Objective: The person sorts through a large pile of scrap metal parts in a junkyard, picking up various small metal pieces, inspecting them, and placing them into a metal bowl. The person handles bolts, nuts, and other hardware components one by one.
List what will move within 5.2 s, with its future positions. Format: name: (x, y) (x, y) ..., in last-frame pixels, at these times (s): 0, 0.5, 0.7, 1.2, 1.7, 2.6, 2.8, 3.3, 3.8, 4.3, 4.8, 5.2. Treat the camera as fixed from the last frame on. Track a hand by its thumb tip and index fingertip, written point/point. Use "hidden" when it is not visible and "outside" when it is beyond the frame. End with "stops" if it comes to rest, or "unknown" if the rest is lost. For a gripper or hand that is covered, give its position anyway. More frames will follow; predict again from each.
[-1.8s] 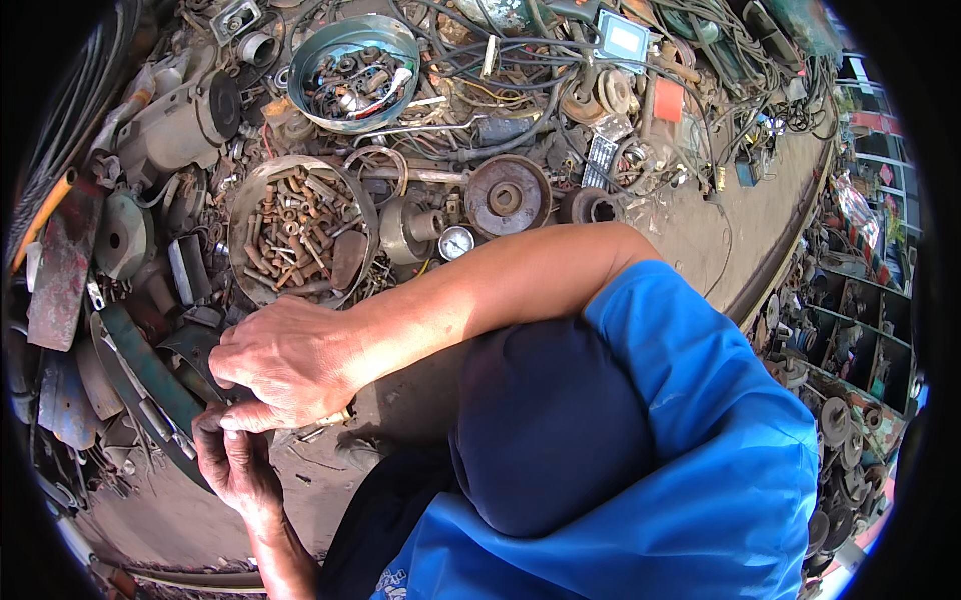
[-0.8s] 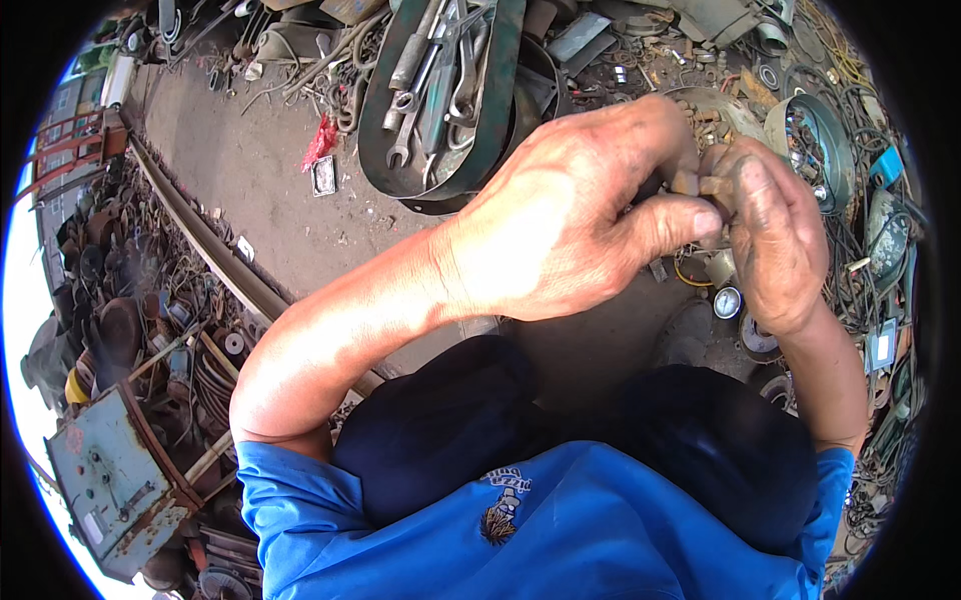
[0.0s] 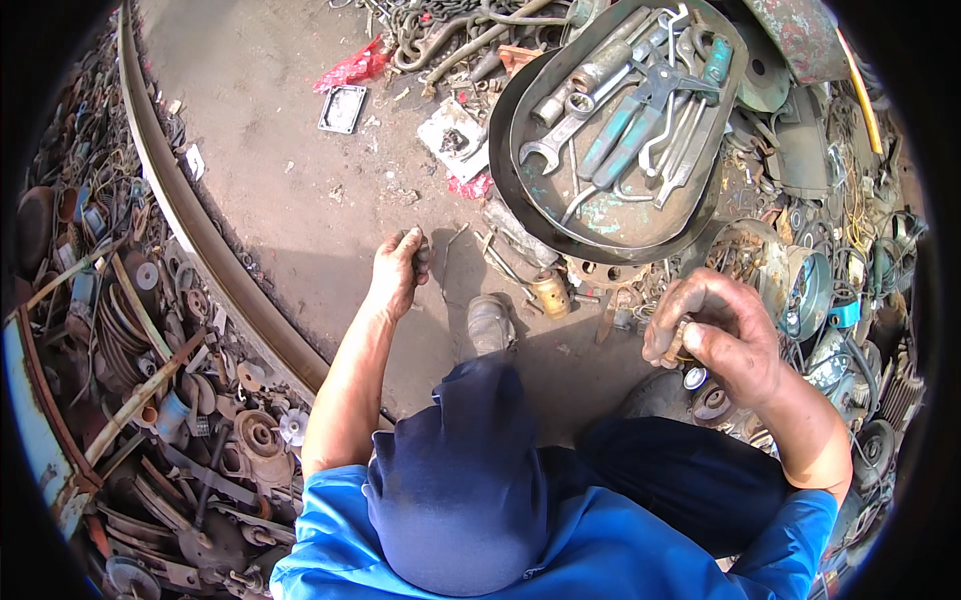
small silver bolt: (422, 249) (502, 282) (505, 282) (569, 349) (671, 394) (678, 377) (678, 375) (673, 375) (665, 372) (658, 382) (652, 366) (652, 370)
brass hex fitting: (679, 339) (568, 314) (590, 312) (641, 308) hidden hidden hidden hidden hidden hidden hidden hidden
left hand: (419, 232)/(423, 238) (486, 277)/(508, 275) (496, 277)/(511, 279) (590, 330)/(579, 329) (672, 403)/(666, 395) (676, 383)/(676, 378) (678, 384)/(672, 379) (674, 383)/(671, 377) (667, 381)/(662, 373) (654, 388)/(649, 383) (652, 378)/(646, 372) (651, 379)/(646, 374)
right hand: (677, 341)/(662, 327) (549, 340)/(540, 318) (536, 343)/(526, 328) (633, 379)/(636, 363) (683, 298)/(692, 282) (710, 323)/(707, 320) (724, 276)/(722, 260) (722, 321)/(721, 314) (717, 307)/(714, 298) (730, 275)/(730, 256) (718, 292)/(718, 269) (701, 248)/(709, 221)

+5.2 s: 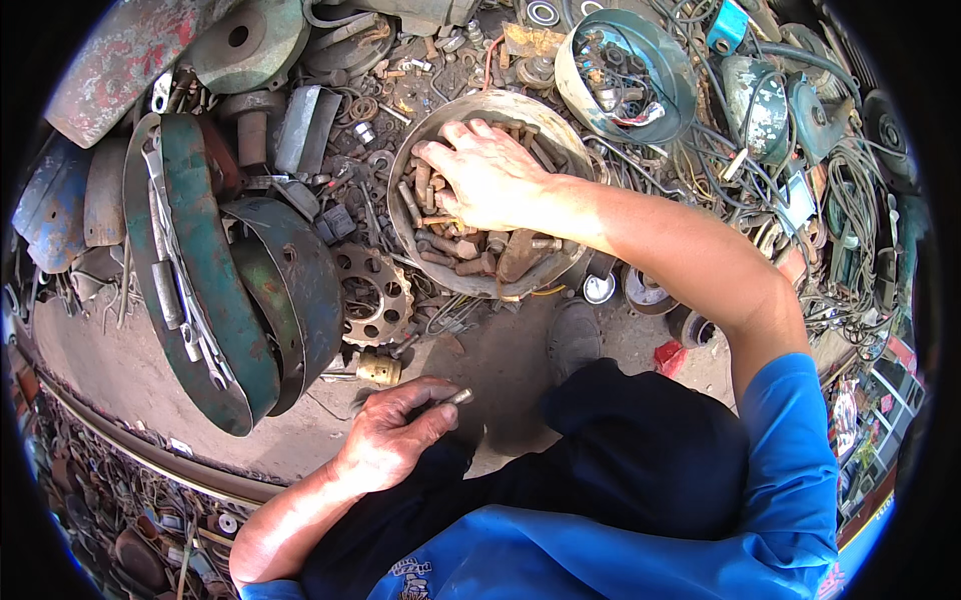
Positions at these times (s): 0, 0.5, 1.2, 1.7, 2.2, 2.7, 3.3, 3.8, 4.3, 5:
small silver bolt: (458, 397) (465, 384) (440, 388) (431, 379) (430, 375) (437, 374) (412, 378) (427, 382) (416, 380) (425, 384)
left hand: (452, 414)/(461, 400) (461, 399)/(467, 386) (434, 403)/(444, 389) (425, 396)/(434, 383) (425, 392)/(434, 378) (429, 392)/(439, 377) (409, 394)/(419, 382) (420, 396)/(429, 384) (414, 400)/(421, 385) (421, 405)/(430, 391)
right hand: (450, 195)/(439, 155) (437, 209)/(433, 166) (514, 223)/(502, 214) (532, 196)/(535, 178) (541, 265)/(532, 244) (505, 193)/(490, 180) (570, 203)/(569, 197) (511, 207)/(512, 182) (548, 187)/(548, 180) (466, 197)/(453, 182)

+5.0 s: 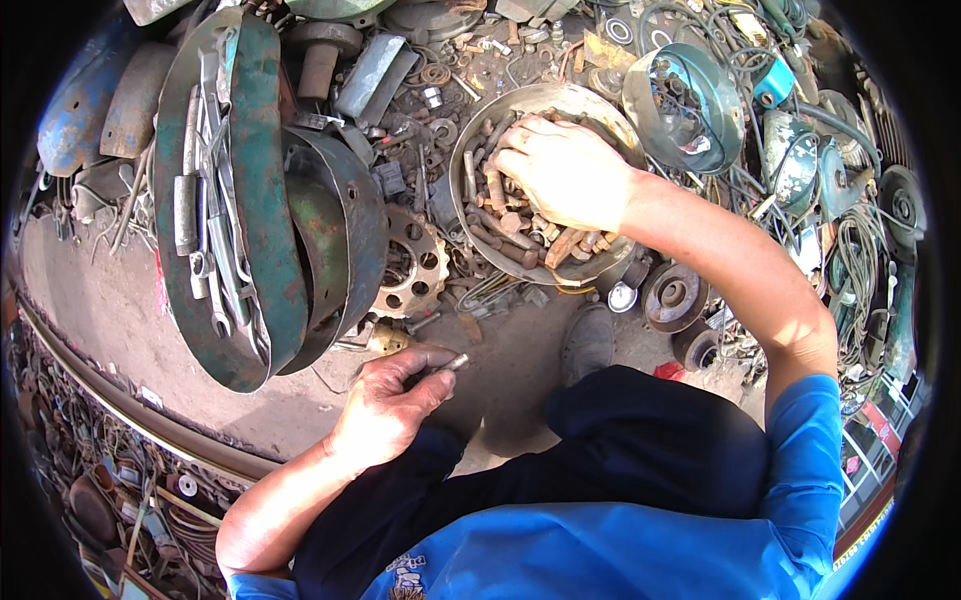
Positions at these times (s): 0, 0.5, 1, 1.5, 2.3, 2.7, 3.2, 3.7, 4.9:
small silver bolt: (455, 363) (473, 369) (454, 368) (438, 370) (442, 380) (443, 399) (445, 387) (205, 330) (309, 245)
green oval tray of wrenches: (227, 202) (227, 202) (227, 202) (227, 202) (227, 202) (227, 202) (227, 202) (246, 203) (765, 287)
left hand: (450, 384)/(457, 371) (460, 389)/(467, 375) (450, 386)/(456, 372) (435, 386)/(443, 368) (440, 400)/(448, 385) (447, 421)/(444, 414) (439, 410)/(443, 392) (219, 328)/(236, 341) (328, 261)/(308, 305)
right hand: (524, 183)/(512, 166) (504, 208)/(495, 179) (511, 213)/(509, 188) (545, 203)/(526, 184) (555, 177)/(546, 159) (584, 192)/(576, 154) (586, 202)/(569, 131) (289, 110)/(337, 85) (781, 323)/(780, 316)

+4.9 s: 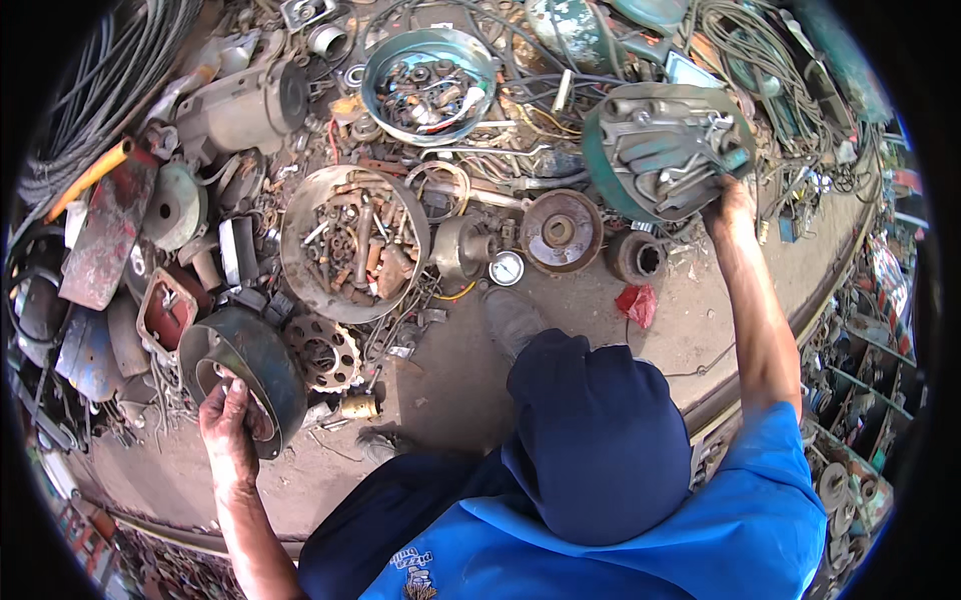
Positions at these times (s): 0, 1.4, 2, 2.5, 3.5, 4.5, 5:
small silver bolt: (225, 375) (270, 472) (267, 471) (263, 467) (268, 468) (273, 466) (274, 463)
left hand: (236, 378)/(244, 404) (271, 467)/(271, 457) (268, 466)/(271, 454) (263, 461)/(266, 449) (268, 463)/(271, 452) (272, 459)/(276, 450) (274, 457)/(277, 448)
right hand: (716, 169)/(714, 162) (248, 371)/(219, 364) (185, 278)/(166, 282) (250, 369)/(246, 361) (306, 410)/(299, 378) (297, 411)/(274, 389) (273, 400)/(252, 388)

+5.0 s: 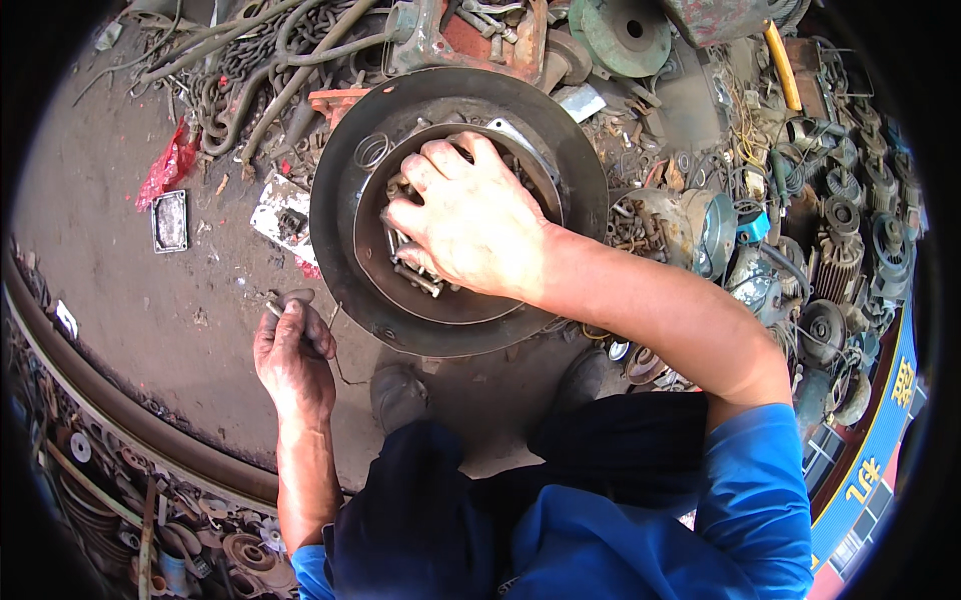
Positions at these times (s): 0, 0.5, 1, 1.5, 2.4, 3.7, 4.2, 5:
small silver bolt: (275, 309) (265, 306) (257, 313) (271, 310) (273, 309) (291, 321) (317, 370) hidden
small round metal bowl of bolts: (455, 222) (455, 222) (455, 222) (455, 222) (455, 222) (463, 220) (491, 231) (184, 184)
square aluminium cover plate: (518, 141) (518, 141) (518, 141) hidden hidden hidden hidden (466, 209)
left hand: (288, 303)/(303, 295) (278, 301)/(294, 292) (271, 306)/(285, 295) (284, 304)/(298, 297) (289, 305)/(304, 296) (311, 312)/(326, 306) (358, 381)/(350, 361) (192, 231)/(199, 241)
right hand: (414, 251)/(404, 204) (401, 248)/(387, 222) (395, 270)/(394, 254) (491, 246)/(493, 230) (440, 266)/(434, 245) (516, 151)/(507, 127) (602, 157)/(576, 101) (491, 170)/(472, 145)

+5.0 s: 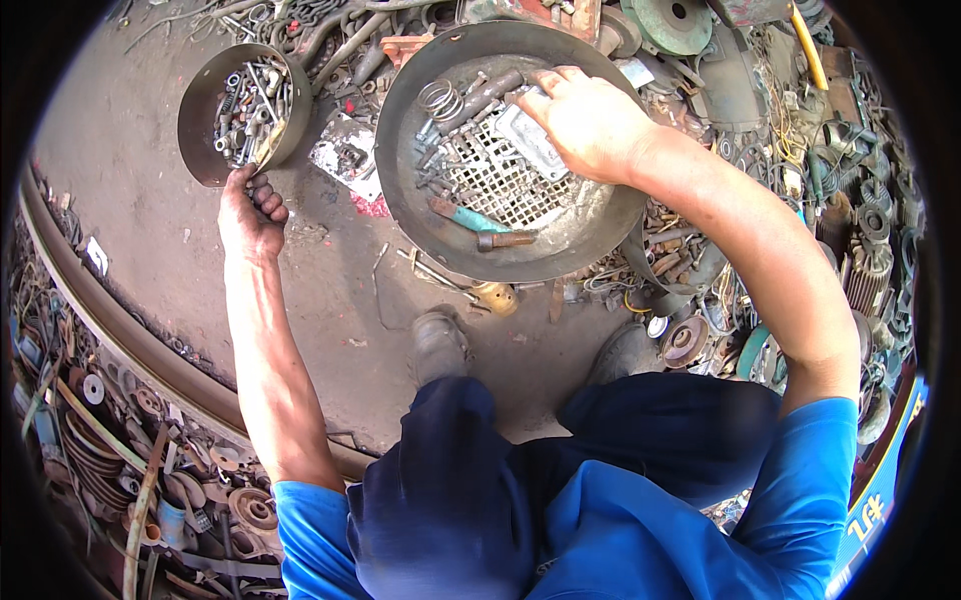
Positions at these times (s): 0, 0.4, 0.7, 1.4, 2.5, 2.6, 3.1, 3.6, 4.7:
small round metal bowl of bolts: (245, 114) (253, 117) (253, 116) (253, 116) (253, 116) (253, 116) (253, 116) (258, 119) (257, 164)
large round metal pan with mesh bottom: (514, 151) (514, 151) (514, 151) (514, 151) (514, 151) (514, 151) (514, 151) (510, 152) (546, 284)
square aluminium cover plate: (533, 138) (481, 200) (485, 171) (485, 171) (641, 89) (665, 153) hidden hidden hidden
left hand: (246, 163)/(251, 174) (265, 161)/(276, 186) (261, 187)/(275, 211) (282, 201)/(301, 228) (315, 203)/(342, 207) (322, 202)/(343, 198) (253, 188)/(278, 205) (264, 171)/(268, 184) (384, 264)/(415, 266)
right hand: (550, 122)/(532, 99) (561, 219)/(548, 193) (554, 152)/(539, 119) (489, 162)/(476, 129) (633, 157)/(623, 123) (567, 180)/(548, 156) (632, 123)/(640, 76) (611, 156)/(599, 124) (601, 351)/(677, 316)

